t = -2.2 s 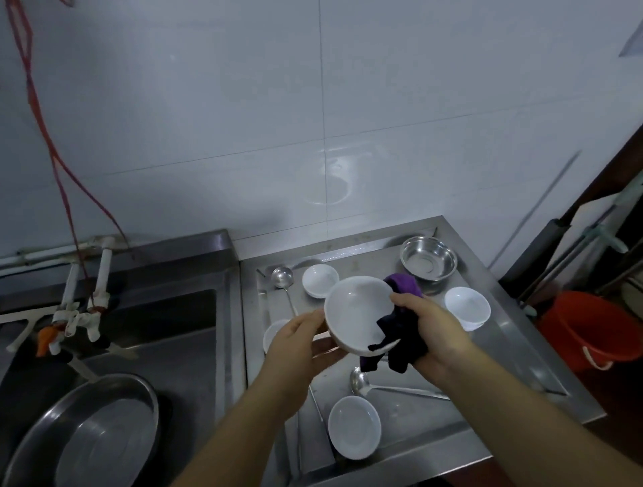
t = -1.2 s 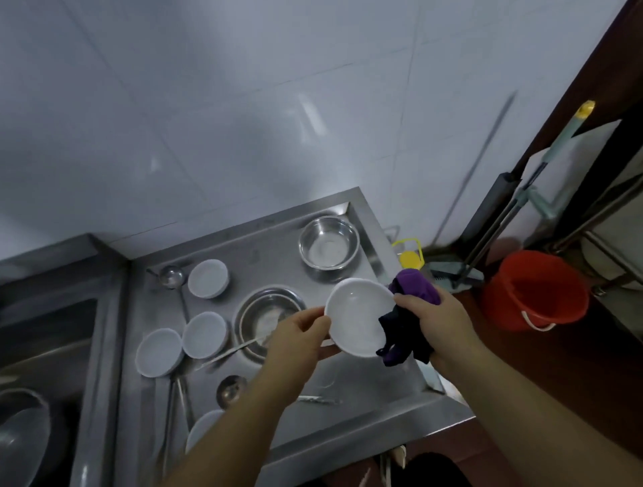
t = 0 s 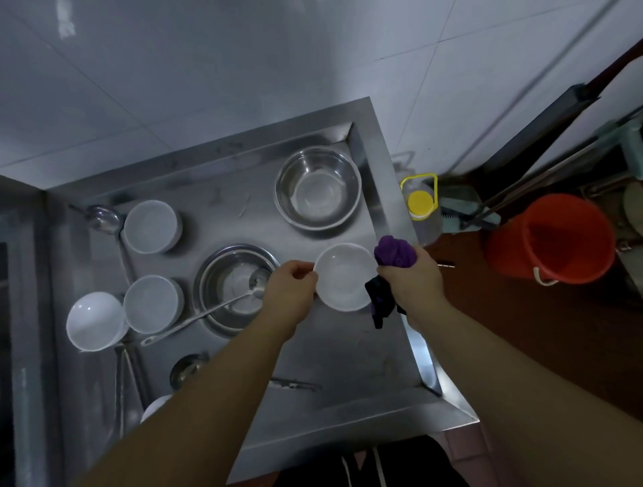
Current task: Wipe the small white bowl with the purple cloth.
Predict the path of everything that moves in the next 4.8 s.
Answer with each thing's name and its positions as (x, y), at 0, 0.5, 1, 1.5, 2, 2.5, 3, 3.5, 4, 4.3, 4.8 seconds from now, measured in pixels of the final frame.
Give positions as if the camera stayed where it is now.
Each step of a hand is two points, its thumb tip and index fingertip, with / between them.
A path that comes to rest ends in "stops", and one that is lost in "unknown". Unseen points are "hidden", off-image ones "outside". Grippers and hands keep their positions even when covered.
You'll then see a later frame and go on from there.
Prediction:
purple cloth: (389, 271) (394, 277) (401, 343) (265, 409) (178, 441) (181, 435) (169, 450) outside outside outside outside
small white bowl: (157, 410) (157, 410) (157, 410) (157, 410) (157, 410) (173, 428) (149, 441) (43, 451) outside outside outside
left hand: (311, 275)/(316, 269) (308, 276)/(310, 269) (296, 364)/(298, 350) (194, 437)/(200, 415) (115, 462)/(120, 460) (147, 421)/(157, 403) (128, 435)/(132, 440) (11, 461)/(32, 442) outside outside outside
right hand: (381, 271)/(392, 260) (384, 272)/(397, 265) (390, 354)/(397, 346) (276, 426)/(271, 425) (187, 463)/(180, 451) (185, 461)/(183, 444) (162, 461)/(170, 437) outside outside outside outside

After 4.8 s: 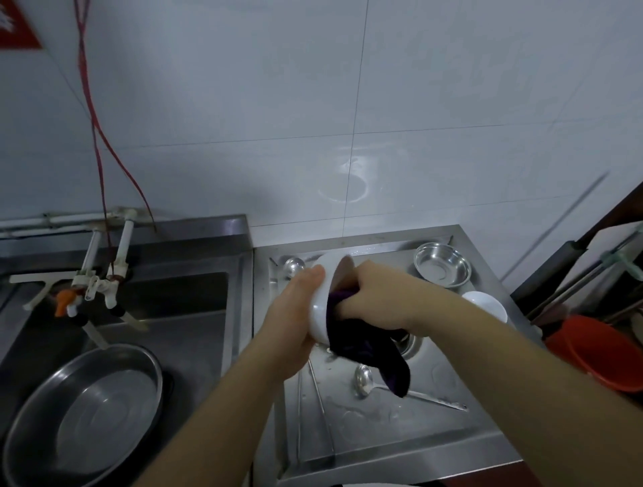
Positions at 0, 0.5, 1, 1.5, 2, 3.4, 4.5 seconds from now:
purple cloth: (366, 341) (334, 305) (369, 337) (348, 279) (391, 320) (390, 316) (403, 289)
small white bowl: (333, 299) (319, 299) (330, 300) (340, 294) (348, 292) (332, 282) (372, 272)
left hand: (317, 270)/(340, 272) (300, 272)/(336, 281) (309, 267)/(337, 278) (325, 262)/(338, 272) (355, 280)/(341, 259) (310, 269)/(323, 261) (355, 285)/(367, 273)
right hand: (338, 309)/(335, 313) (325, 281)/(316, 264) (337, 314)/(331, 313) (332, 279)/(328, 276) (375, 278)/(366, 295) (392, 273)/(382, 287) (395, 238)/(365, 250)

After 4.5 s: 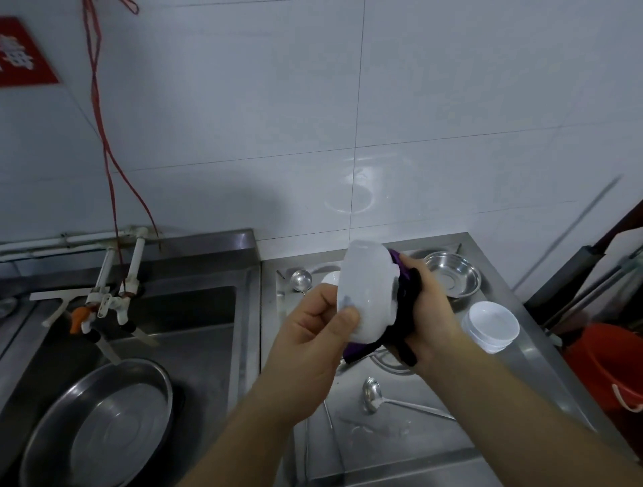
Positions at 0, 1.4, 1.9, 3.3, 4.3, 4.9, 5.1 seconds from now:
purple cloth: (402, 306) (390, 317) (371, 264) (473, 389) (573, 386) (548, 377) (550, 377)
small white bowl: (367, 291) (359, 294) (357, 306) (436, 348) (532, 380) (512, 377) (513, 377)
left hand: (351, 305)/(363, 291) (352, 293)/(357, 272) (365, 312)/(376, 294) (398, 345)/(402, 339) (503, 375)/(501, 371) (489, 374)/(482, 372) (489, 375)/(482, 372)
right hand: (393, 255)/(363, 267) (387, 269)/(372, 277) (372, 260)/(362, 242) (471, 339)/(457, 338) (561, 382)/(566, 375) (537, 376)/(545, 372) (539, 377)/(549, 373)

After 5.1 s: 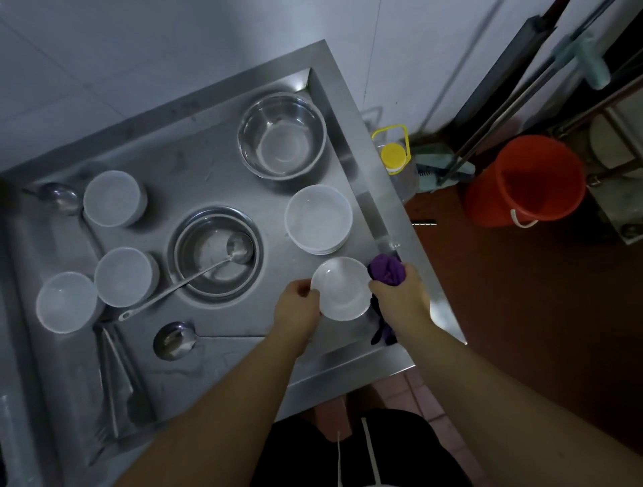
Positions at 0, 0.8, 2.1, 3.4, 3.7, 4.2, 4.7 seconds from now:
purple cloth: (386, 279) (294, 324) (164, 292) outside outside outside hidden
small white bowl: (127, 277) (127, 277) (131, 275) outside outside outside outside
left hand: (314, 290)/(313, 281) (220, 366)/(214, 339) (98, 265)/(105, 256) outside outside outside unknown
right hand: (372, 283)/(387, 273) (295, 344)/(298, 331) (169, 312)/(166, 292) outside outside outside unknown

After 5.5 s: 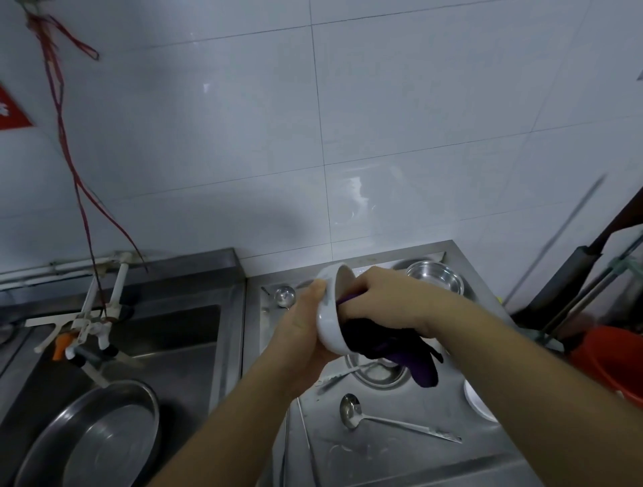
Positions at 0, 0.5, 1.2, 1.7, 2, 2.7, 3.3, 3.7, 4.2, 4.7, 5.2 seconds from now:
purple cloth: (387, 346) (369, 341) (373, 344) (383, 349) (387, 349) (342, 293) (382, 322) (391, 304) (390, 322) (371, 289) (372, 259)
small white bowl: (337, 309) (340, 321) (341, 321) (351, 306) (347, 293) (342, 335) (352, 296) (349, 313) (358, 292) (341, 275) (369, 306)
left hand: (328, 277)/(353, 285) (331, 292)/(349, 299) (355, 326)/(331, 287) (319, 315)/(344, 322) (309, 290)/(331, 282) (341, 321)/(352, 300) (344, 312)/(348, 293) (327, 301)/(346, 283) (360, 315)/(361, 280) (348, 285)/(350, 265) (369, 315)/(379, 295)
right hand: (339, 310)/(343, 316) (340, 301)/(340, 310) (353, 276)/(329, 299) (378, 281)/(348, 285) (386, 284)/(360, 288) (337, 310)/(333, 275) (378, 264)/(352, 273) (374, 257)/(359, 267) (377, 268)/(363, 277) (376, 269)/(369, 257) (371, 254)/(361, 250)

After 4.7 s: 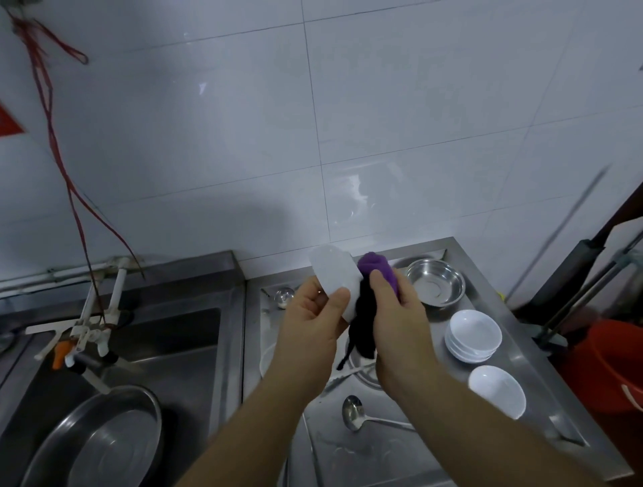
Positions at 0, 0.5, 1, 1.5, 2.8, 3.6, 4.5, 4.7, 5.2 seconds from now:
purple cloth: (370, 293) (370, 263) (403, 328) (421, 340) (570, 421) (559, 381) (547, 369) (553, 357) (470, 349)
small white bowl: (339, 280) (369, 311) (379, 305) (382, 316) (521, 383) (538, 380) (516, 375) (529, 374) (529, 374)
left hand: (345, 290)/(347, 270) (368, 320)/(378, 299) (389, 339)/(383, 339) (376, 361)/(390, 333) (479, 376)/(483, 371) (490, 391)/(491, 390) (474, 387)/(465, 383) (477, 385)/(462, 378) (427, 395)/(409, 383)
right hand: (374, 273)/(367, 261) (369, 257)/(359, 253) (381, 288)/(373, 297) (395, 288)/(392, 295) (547, 391)/(557, 387) (549, 387)/(555, 372) (536, 379)/(544, 363) (549, 371)/(548, 353) (466, 367)/(465, 343)

